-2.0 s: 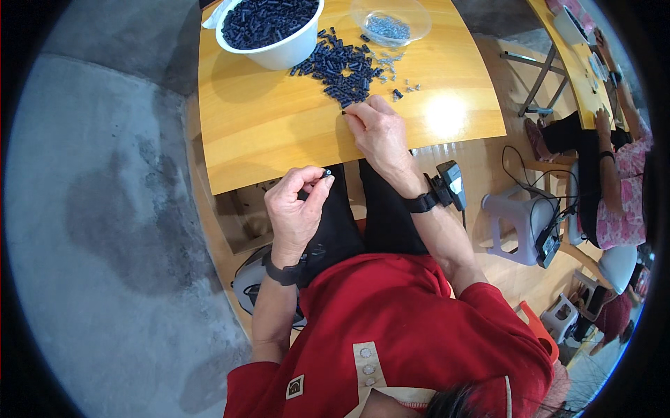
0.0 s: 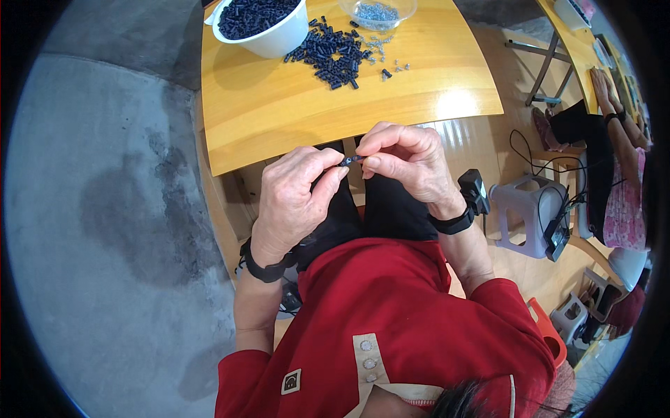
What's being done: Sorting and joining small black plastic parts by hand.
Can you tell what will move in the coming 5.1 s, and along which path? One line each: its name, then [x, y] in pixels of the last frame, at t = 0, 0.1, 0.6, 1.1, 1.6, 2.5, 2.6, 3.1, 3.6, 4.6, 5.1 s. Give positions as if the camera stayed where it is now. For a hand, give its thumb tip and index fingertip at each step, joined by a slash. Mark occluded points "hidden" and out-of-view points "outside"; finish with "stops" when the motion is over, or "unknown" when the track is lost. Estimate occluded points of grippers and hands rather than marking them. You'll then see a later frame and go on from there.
black plastic socket piece: [344, 163] [345, 161] [345, 161] [337, 155] [344, 153] [350, 151] hidden hidden hidden [254, 96] [248, 85]
black plastic socket piece: [386, 73] [386, 73] [386, 73] [386, 73] [386, 73] [386, 73] [386, 73] [386, 73] [386, 73] [386, 70] [377, 118]
left hand: [341, 168]/[339, 159] [342, 167]/[340, 158] [341, 166]/[340, 157] [336, 160]/[334, 153] [342, 156]/[339, 149] [345, 157]/[345, 151] [344, 158]/[344, 152] [320, 162]/[318, 157] [320, 164]/[320, 159] [254, 99]/[246, 96] [306, 128]/[302, 112]
right hand: [368, 160]/[362, 151] [368, 159]/[361, 150] [366, 161]/[360, 154] [351, 157]/[344, 151] [361, 138]/[352, 144] [364, 131]/[345, 149] [357, 142]/[341, 157] [313, 159]/[317, 165] [325, 160]/[318, 167] [392, 76]/[393, 73] [384, 120]/[383, 118]

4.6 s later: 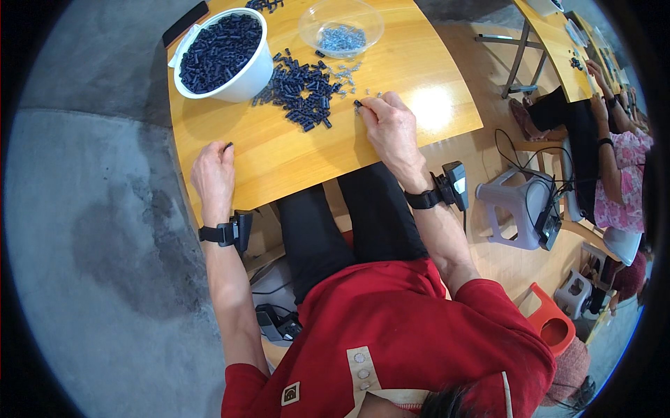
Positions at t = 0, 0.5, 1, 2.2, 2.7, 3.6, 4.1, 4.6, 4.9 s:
black plastic socket piece: [358, 103] [354, 164] [330, 211] [314, 189] [311, 190] [332, 230] [328, 231] [292, 206] [292, 201]
left hand: [229, 147]/[221, 144] [284, 181]/[278, 165] [325, 212]/[325, 202] [317, 197]/[313, 192] [313, 196]/[307, 190] [323, 228]/[325, 224] [323, 230]/[323, 227] [296, 209]/[290, 205] [297, 205]/[290, 202]
right hand: [365, 109]/[366, 105] [362, 162]/[360, 160] [340, 209]/[334, 199] [373, 91]/[381, 92] [352, 121]/[354, 120] [339, 220]/[340, 216] [334, 227]/[337, 222] [315, 139]/[316, 134] [320, 121]/[320, 115]

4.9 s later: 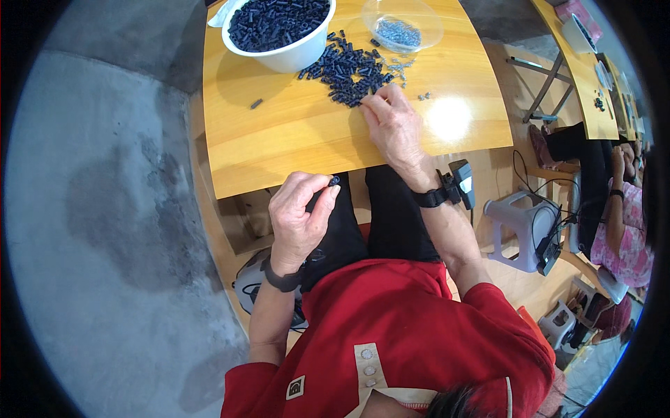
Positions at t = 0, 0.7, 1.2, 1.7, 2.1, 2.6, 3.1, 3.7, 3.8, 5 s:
black plastic socket piece: [334, 181] [327, 178] [321, 179] [342, 177] [368, 195] [375, 200] [380, 203] stops
black plastic socket piece: hidden [345, 106] [353, 117] [364, 131] stops
black plastic cylindrical piece: hidden [368, 103] [390, 112] stops
left hand: [333, 187]/[327, 182] [329, 186]/[323, 180] [324, 186]/[318, 181] [340, 181]/[335, 175] [358, 194]/[354, 188] [363, 197]/[362, 190] [365, 198]/[365, 193] [368, 195]/[371, 188] [367, 196]/[370, 187] [365, 196]/[368, 194]
right hand: [364, 108]/[364, 102] [358, 113]/[347, 101] [338, 105]/[335, 98] [380, 124]/[376, 124] [393, 184]/[382, 175] [398, 182]/[387, 179] [392, 187]/[384, 184] [386, 175]/[371, 182] [389, 174]/[374, 179] [391, 173]/[381, 179]

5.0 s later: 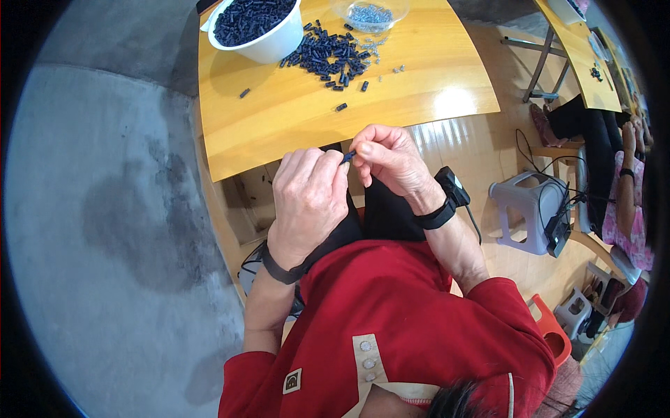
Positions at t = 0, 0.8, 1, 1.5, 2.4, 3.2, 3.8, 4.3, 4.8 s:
black plastic socket piece: [347, 158] [348, 159] hidden hidden hidden [240, 130] stops
black plastic socket piece: [341, 107] [341, 107] [341, 107] [341, 107] [341, 107] [353, 129] [344, 153] [343, 141] [335, 138]
left hand: [339, 162]/[339, 158] [341, 166]/[340, 155] [341, 173]/[343, 162] [327, 170]/[323, 161] [249, 116]/[254, 97] [298, 145]/[296, 126] [340, 160]/[336, 146] [340, 146]/[336, 135] [333, 146]/[330, 136]
right hand: [364, 139]/[356, 146] [356, 143]/[344, 158] [346, 158]/[344, 170] [326, 160]/[327, 173] [369, 121]/[365, 127] [362, 130]/[350, 122] [355, 154]/[344, 148] [353, 136]/[352, 141] [378, 82]/[386, 83]

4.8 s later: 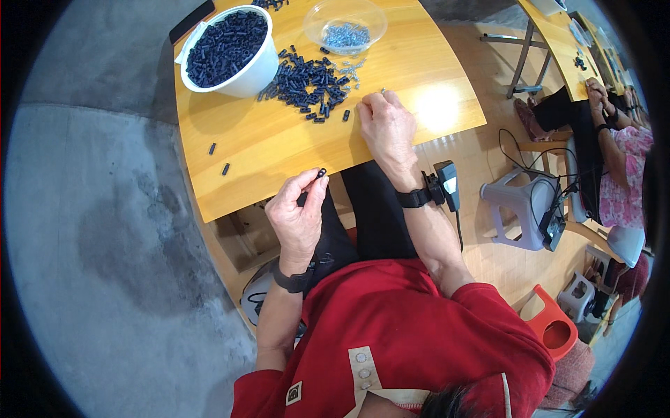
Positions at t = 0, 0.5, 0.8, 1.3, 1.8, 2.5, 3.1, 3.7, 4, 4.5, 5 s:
black plastic socket piece: [321, 172] [322, 184] [331, 194] [336, 216] [310, 194] [308, 190] [307, 184] [324, 191] [329, 195] [329, 196] [328, 202]
tiny clear insert: hidden [339, 180] [336, 194] hidden hidden hidden hidden hidden hidden hidden hidden
black plastic plug piece: hidden hidden hidden hidden hidden hidden hidden [337, 187] [340, 194] [335, 200] [332, 206]
left hand: [320, 180]/[316, 170] [320, 191]/[315, 181] [329, 201]/[323, 191] [332, 221]/[332, 214] [310, 201]/[304, 194] [305, 196]/[299, 189] [306, 191]/[300, 183] [322, 201]/[317, 192] [326, 204]/[321, 195] [324, 206]/[321, 200] [325, 211]/[323, 204]
right hand: [360, 106]/[369, 106] [346, 174]/[340, 169] [342, 193]/[340, 189] [341, 215]/[344, 208] [328, 135]/[336, 137] [328, 100]/[334, 98] [329, 91]/[332, 86] [349, 184]/[340, 173] [353, 195]/[345, 184] [347, 205]/[343, 196] [344, 209]/[340, 203]

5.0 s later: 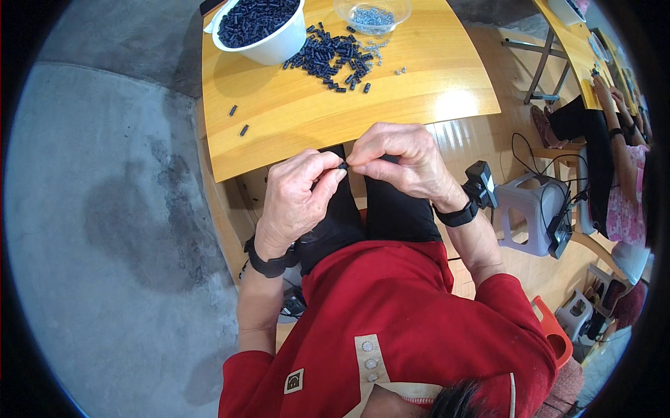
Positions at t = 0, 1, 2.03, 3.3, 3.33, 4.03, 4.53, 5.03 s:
black plastic socket piece: [342, 166] [351, 171] [237, 118] stops
black plastic socket piece: hidden hidden hidden hidden hidden [339, 90] [336, 133] [334, 135]
left hand: [340, 171]/[338, 162] [345, 175]/[345, 168] [236, 127]/[232, 120] [256, 122]/[244, 108] [257, 122]/[244, 107] [312, 125]/[306, 106] [336, 141]/[335, 127] [334, 140]/[331, 133]
right hand: [359, 169]/[356, 162] [362, 162]/[343, 174] [346, 117]/[344, 127] [353, 68]/[352, 63] [353, 69]/[351, 63] [339, 97]/[342, 91] [341, 137]/[338, 137] [387, 94]/[389, 92]

